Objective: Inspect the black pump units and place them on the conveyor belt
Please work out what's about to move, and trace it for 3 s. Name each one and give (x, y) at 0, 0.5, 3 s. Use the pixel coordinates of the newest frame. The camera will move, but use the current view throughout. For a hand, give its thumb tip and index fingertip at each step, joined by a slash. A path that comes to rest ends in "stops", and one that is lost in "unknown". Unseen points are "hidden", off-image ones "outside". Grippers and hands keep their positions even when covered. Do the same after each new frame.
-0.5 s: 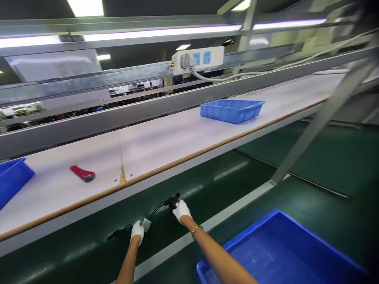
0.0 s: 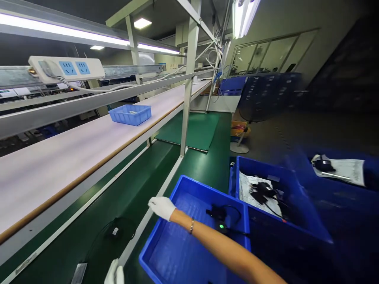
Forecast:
black pump with cable and power adapter: (217, 213) (223, 211) outside
right hand: (150, 207)/(152, 205) (215, 206)/(215, 202) outside

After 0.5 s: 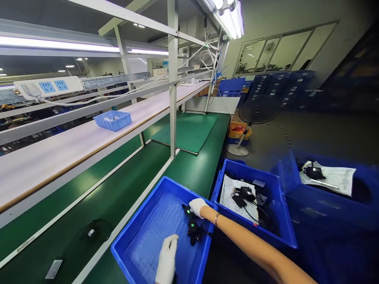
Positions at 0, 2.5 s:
black pump with cable and power adapter: (190, 211) (264, 278)
left hand: (177, 240)/(178, 239) (215, 245)/(229, 232)
right hand: (188, 207)/(189, 204) (275, 272)/(266, 278)

